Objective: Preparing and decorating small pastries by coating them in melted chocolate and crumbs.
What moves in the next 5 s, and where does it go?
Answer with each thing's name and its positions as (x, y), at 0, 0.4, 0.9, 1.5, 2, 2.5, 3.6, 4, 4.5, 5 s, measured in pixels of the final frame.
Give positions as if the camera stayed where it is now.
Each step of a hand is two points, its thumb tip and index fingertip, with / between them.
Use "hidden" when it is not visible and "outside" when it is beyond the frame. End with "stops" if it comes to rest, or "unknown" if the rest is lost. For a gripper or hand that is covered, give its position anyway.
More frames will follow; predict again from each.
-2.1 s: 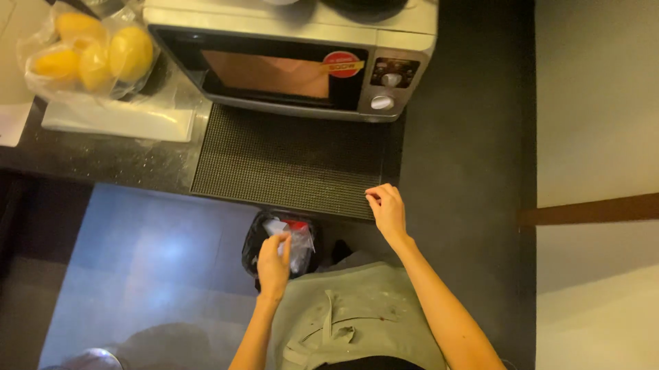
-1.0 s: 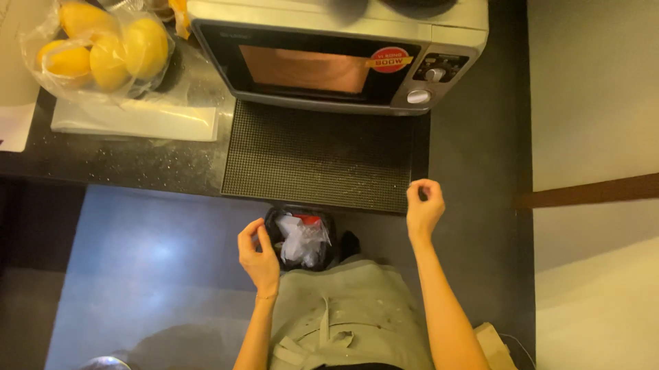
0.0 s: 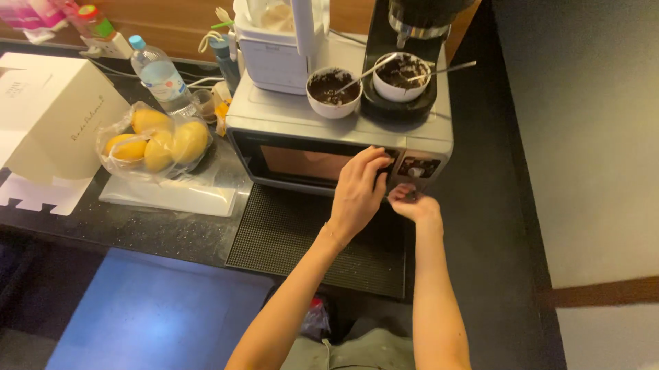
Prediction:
microwave door: (309, 164) (309, 164) (311, 159) (274, 195) (233, 210) (232, 213) (215, 199) stops
square white plate of crumbs: hidden hidden hidden (304, 140) (303, 136) (307, 140) (356, 238) hidden hidden hidden
left hand: (380, 172)/(381, 156) (399, 167)/(400, 141) (391, 172)/(396, 141) (328, 262)/(327, 244) (231, 311)/(231, 292) (233, 312)/(234, 296) (390, 265)/(367, 216) (237, 304)/(233, 281) outside outside
right hand: (410, 185)/(413, 187) (403, 184)/(404, 185) (412, 201)/(397, 197) (359, 197)/(354, 194) (331, 155)/(342, 150) (332, 152)/(335, 157) (438, 273)/(432, 271) (328, 308)/(325, 305) outside outside

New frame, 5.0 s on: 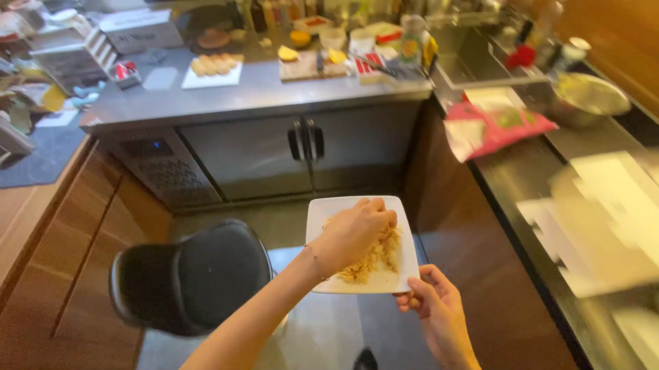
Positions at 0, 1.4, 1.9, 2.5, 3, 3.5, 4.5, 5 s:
square white plate of crumbs: (361, 245) (274, 6) (287, 11) hidden hidden hidden hidden hidden
left hand: (381, 235)/(387, 229) (269, 77)/(267, 76) (282, 113)/(282, 113) (381, 181)/(402, 172) outside unknown
right hand: (415, 277)/(411, 276) (308, 100)/(308, 103) (321, 101)/(325, 105) (400, 275)/(411, 274) outside unknown

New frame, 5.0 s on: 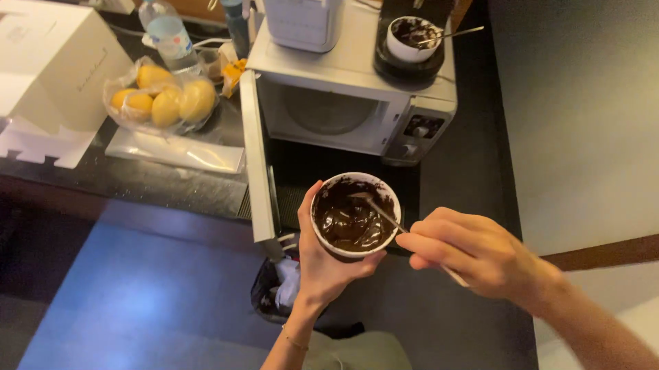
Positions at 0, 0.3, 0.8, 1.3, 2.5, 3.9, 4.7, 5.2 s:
microwave door: (262, 164) (262, 164) (262, 164) (262, 164) (262, 164) (321, 125) (329, 123) (329, 123)
white bowl of melted chocolate: (355, 215) (354, 206) (371, 174) (394, 157) (318, 133) hidden hidden hidden
long metal spoon: (404, 232) (388, 239) (448, 137) (413, 158) (453, 188) (495, 174) (504, 181) (488, 171)
left hand: (384, 255)/(323, 182) (381, 238)/(315, 175) (398, 204)/(336, 153) (418, 185)/(348, 141) (333, 131)/(320, 119) (379, 148)/(374, 137) (392, 152)/(407, 156) (383, 186)/(385, 197)
right hand: (415, 241)/(417, 229) (392, 269)/(393, 250) (467, 120)/(452, 136) (427, 153)/(424, 158) (481, 185)/(468, 186) (529, 178)/(513, 177) (538, 186)/(522, 185) (524, 175)/(506, 174)

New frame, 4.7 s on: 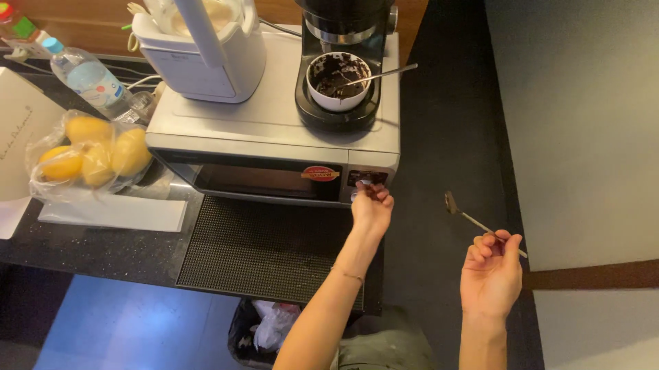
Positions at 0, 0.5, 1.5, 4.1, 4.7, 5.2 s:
long metal spoon: (482, 226) (459, 221) (332, 275) (269, 306) (331, 280) (271, 239)
left hand: (358, 182)/(375, 186) (343, 231)/(346, 245) (157, 352)/(152, 367) unknown
right hand: (522, 238)/(501, 236) (501, 229)/(479, 229) (373, 285)/(353, 288) (315, 308)/(288, 307) (379, 282)/(350, 285) (308, 231)/(287, 239)

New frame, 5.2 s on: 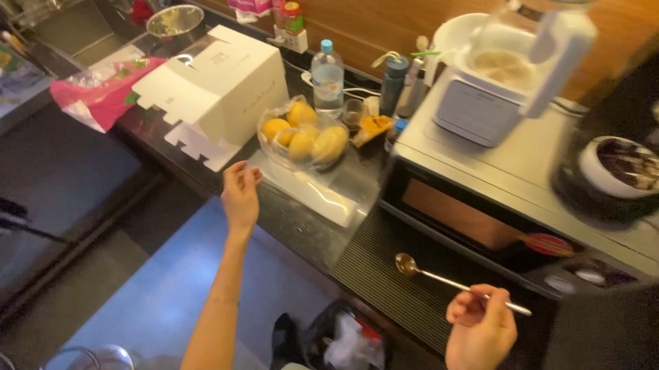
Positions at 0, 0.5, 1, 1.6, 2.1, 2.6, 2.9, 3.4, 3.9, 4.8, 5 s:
long metal spoon: (458, 286) (412, 251) (397, 235) (424, 293) (427, 295) (421, 290) (429, 302) outside outside outside outside
yellow mango: (302, 114) (302, 114) (302, 114) (314, 124) (312, 125) (317, 122) (305, 125) stops
left hand: (253, 170)/(246, 161) (294, 154)/(297, 133) (299, 159)/(297, 129) (326, 142)/(312, 124) (314, 146)/(322, 121) (311, 140)/(324, 121) (296, 132)/(300, 123) (282, 282)/(287, 312) outside (499, 330)/(507, 332) (521, 277)/(534, 287)
right hand: (507, 296)/(477, 293) (450, 265)/(422, 263) (428, 248)/(403, 243) (457, 324)/(430, 311) (462, 321)/(430, 311) (452, 318)/(425, 306) (472, 335)/(440, 317) outside outside outside outside

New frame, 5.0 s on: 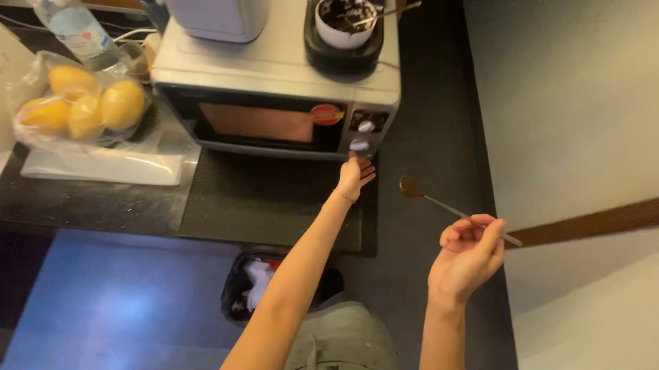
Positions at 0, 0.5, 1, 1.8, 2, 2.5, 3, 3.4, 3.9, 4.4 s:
microwave door: (257, 122) (257, 122) (257, 122) (223, 178) (176, 196) (169, 158) stops
white bowl of melted chocolate: hidden hidden hidden (288, 96) (288, 96) (279, 104) (293, 117) (314, 139) (246, 292) outside
long metal spoon: (458, 213) (464, 167) (469, 165) (455, 174) (426, 173) (420, 201) (424, 215) (368, 180) (325, 246) (161, 350)
microwave timer knob: (359, 146) (370, 151) (369, 150) (372, 143) (372, 143) (372, 143) (372, 143) (372, 143) (372, 143) hidden
left hand: (353, 153)/(366, 158) (351, 155)/(371, 160) (351, 157)/(364, 160) (260, 257)/(270, 255) (199, 286)/(214, 290) (295, 113)/(263, 98) (277, 106)/(264, 98) (320, 180)/(257, 154) (306, 272)/(209, 257) outside
right hand: (505, 223)/(475, 222) (508, 168)/(480, 172) (512, 168)/(484, 172) (495, 172)/(468, 178) (467, 169)/(441, 176) (459, 198)/(435, 204) (455, 206)/(434, 211) (396, 176)/(377, 181) (327, 249)/(318, 247) (223, 261)/(165, 272)

